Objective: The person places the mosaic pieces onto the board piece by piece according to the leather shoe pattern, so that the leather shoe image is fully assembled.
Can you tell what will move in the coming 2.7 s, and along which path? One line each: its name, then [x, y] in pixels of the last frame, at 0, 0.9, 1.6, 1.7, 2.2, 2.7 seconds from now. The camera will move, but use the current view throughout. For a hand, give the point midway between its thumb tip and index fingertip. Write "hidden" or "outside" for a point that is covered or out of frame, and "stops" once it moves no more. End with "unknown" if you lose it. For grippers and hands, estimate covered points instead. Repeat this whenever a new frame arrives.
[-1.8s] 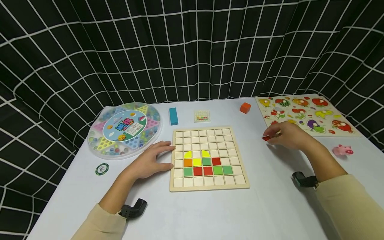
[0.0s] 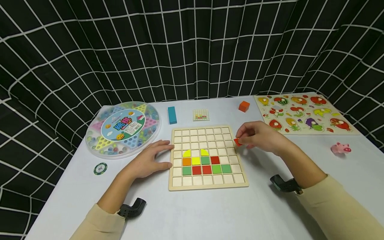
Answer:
red mosaic tile: [238, 142] [224, 156] stops
right hand: [241, 141] [227, 156] [226, 160] stops

